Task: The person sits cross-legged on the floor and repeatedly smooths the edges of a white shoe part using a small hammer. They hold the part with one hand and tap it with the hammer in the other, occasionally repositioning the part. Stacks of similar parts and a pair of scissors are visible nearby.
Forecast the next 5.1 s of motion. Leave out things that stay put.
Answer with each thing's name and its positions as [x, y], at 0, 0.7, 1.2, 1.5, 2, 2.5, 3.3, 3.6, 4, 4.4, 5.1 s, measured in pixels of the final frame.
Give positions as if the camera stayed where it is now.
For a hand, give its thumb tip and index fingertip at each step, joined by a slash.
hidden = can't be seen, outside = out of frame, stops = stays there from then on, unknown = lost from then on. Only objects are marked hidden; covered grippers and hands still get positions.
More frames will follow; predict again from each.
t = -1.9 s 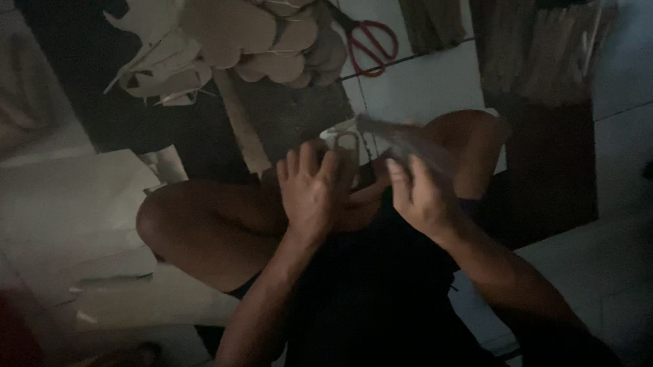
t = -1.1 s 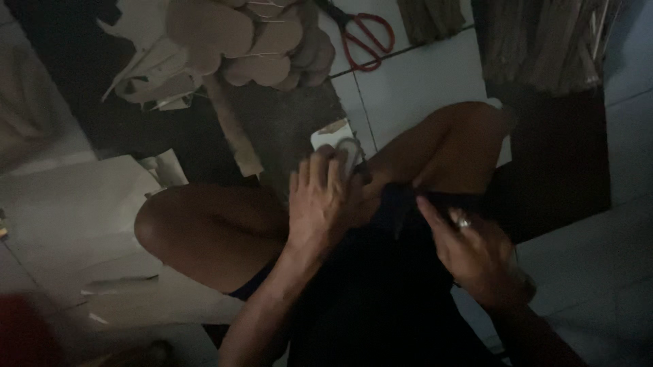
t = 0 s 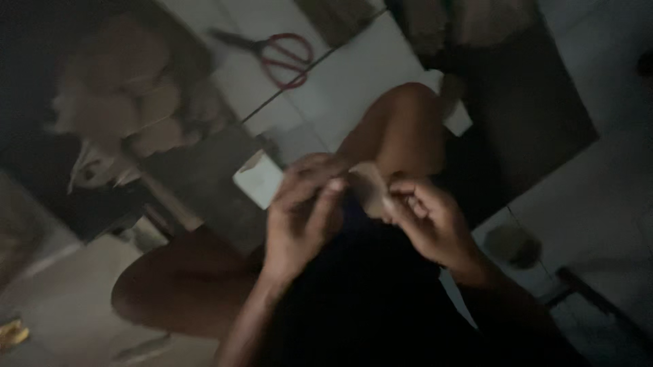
small hammer: hidden [396, 223] [408, 209] [403, 226] [379, 219] [378, 222] [376, 227] stops
white and tan insole piece: hidden hidden hidden [105, 90] [238, 155] [268, 179] [271, 182] [279, 175] [291, 166] [298, 163] [298, 182]
left hand: [338, 186]/[340, 169] [179, 189]/[168, 173] [156, 141]/[93, 101] [132, 145]/[106, 87] [230, 191]/[239, 162] [259, 189]/[249, 166] [262, 195]/[261, 181] [270, 198]/[264, 179] [279, 192]/[273, 174] [294, 200]/[278, 174] [271, 187]/[271, 179]
right hand: [390, 203]/[384, 192] [430, 178]/[441, 173] [420, 245]/[423, 229] [405, 240]/[424, 237] [375, 216]/[376, 191] [297, 176]/[272, 156] [282, 171]/[277, 169] [290, 163]/[288, 154] [288, 154]/[294, 161] [298, 142]/[299, 149] [297, 171]/[300, 167]

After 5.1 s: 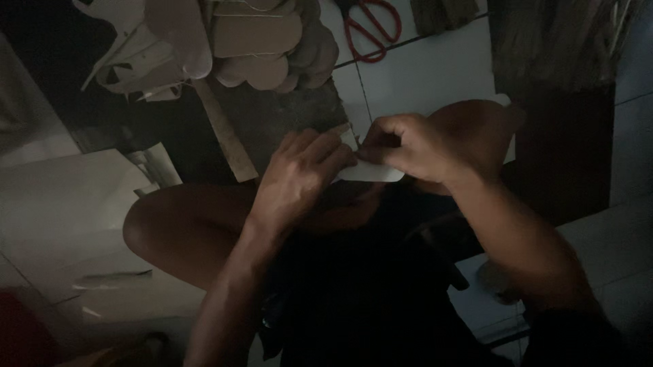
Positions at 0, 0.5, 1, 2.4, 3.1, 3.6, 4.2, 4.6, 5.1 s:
white and tan insole piece: [365, 169] [366, 170] [368, 170] [368, 178] [367, 178] [367, 180] [363, 182] [362, 185] [358, 186]

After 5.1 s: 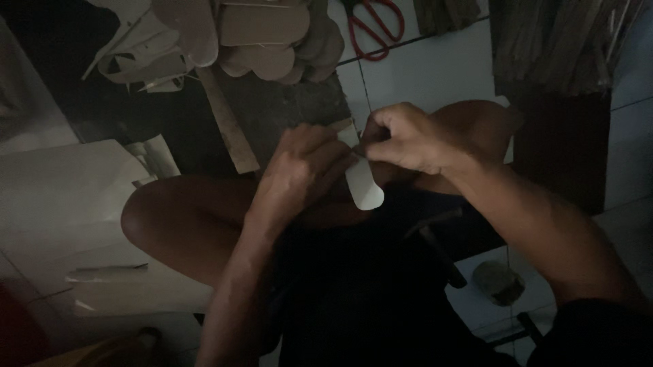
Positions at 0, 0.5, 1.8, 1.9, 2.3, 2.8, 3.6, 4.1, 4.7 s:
white and tan insole piece: [362, 181] [360, 183] [352, 184] [352, 184] [347, 185] [341, 183] [341, 181] [340, 179] [344, 177]
right hand: [367, 153]/[368, 148] [364, 152]/[371, 147] [360, 147]/[368, 149] [367, 153]/[376, 151] [355, 148]/[366, 150] [360, 147]/[368, 150] [372, 153]/[379, 147] [367, 152]/[377, 150] [356, 154]/[372, 151]

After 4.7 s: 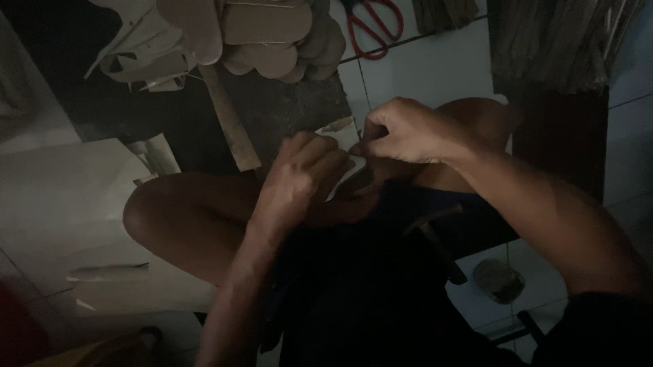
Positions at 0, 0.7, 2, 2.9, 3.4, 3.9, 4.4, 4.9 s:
small hammer: [430, 229] [430, 229] [379, 161] [403, 143] [403, 132] [400, 132] [380, 160] [378, 160]
bunch of tan insole pieces: [258, 30] [258, 30] [258, 30] outside [247, 10] stops
left hand: [341, 169]/[344, 156] [342, 185]/[343, 161] [365, 186]/[338, 162] outside [202, 91]/[173, 75] [263, 128]/[224, 89] [319, 204]/[249, 132] [314, 211]/[243, 132]
right hand: [355, 153]/[370, 150] [378, 146]/[387, 135] [371, 172]/[374, 138] [386, 160]/[387, 142] [383, 155]/[398, 128] [377, 162]/[384, 131] [363, 177]/[366, 157] [369, 173]/[368, 153]

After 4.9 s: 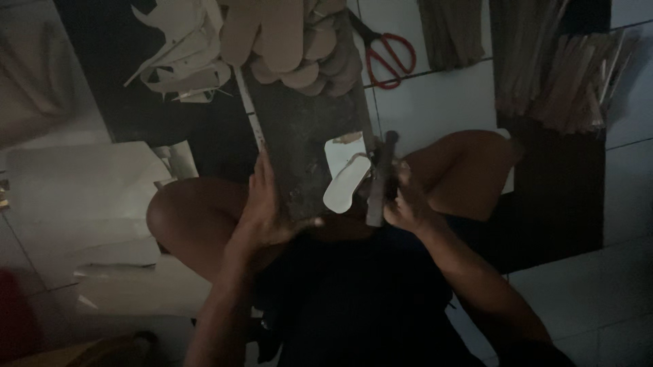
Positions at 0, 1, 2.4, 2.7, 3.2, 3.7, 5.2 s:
small hammer: [384, 180] [394, 174] [391, 160] [401, 161] [403, 175] [430, 233] [431, 239]
white and tan insole piece: [346, 183] [346, 183] [348, 175] [351, 173] [354, 174] [368, 170] hidden
left hand: [321, 223]/[265, 145] [323, 226]/[278, 146] [359, 180]/[343, 166] [355, 175]/[338, 172] [352, 175]/[339, 170] [358, 177]/[360, 163] [361, 178]/[370, 167]
right hand: [374, 192]/[375, 174] [381, 187]/[386, 179] [382, 183]/[382, 162] [388, 180]/[386, 162] [392, 193]/[394, 178] [423, 249]/[426, 237] [383, 142]/[379, 155]

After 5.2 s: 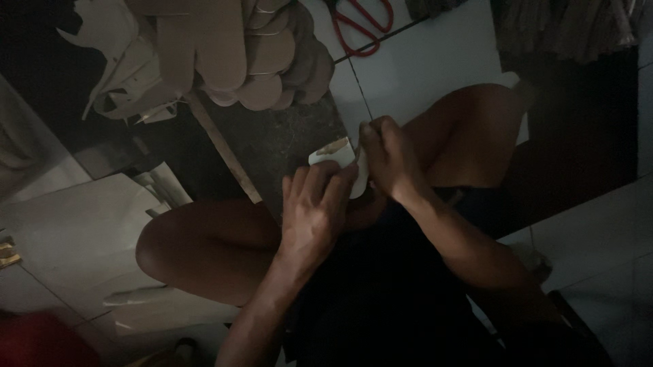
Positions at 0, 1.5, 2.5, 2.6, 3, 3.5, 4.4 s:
white and tan insole piece: [359, 168] [347, 173] [351, 179] [351, 179] [351, 179] [356, 179] [360, 178]
left hand: [345, 182]/[352, 169] [314, 183]/[335, 162] [335, 173]/[336, 161] [334, 173]/[335, 161] [335, 169]/[330, 159] [335, 173]/[330, 154] [337, 172]/[333, 154]
right hand: [367, 127]/[367, 140] [359, 158]/[349, 138] [360, 163]/[359, 160] [356, 162]/[355, 158] [358, 159]/[359, 158] stops

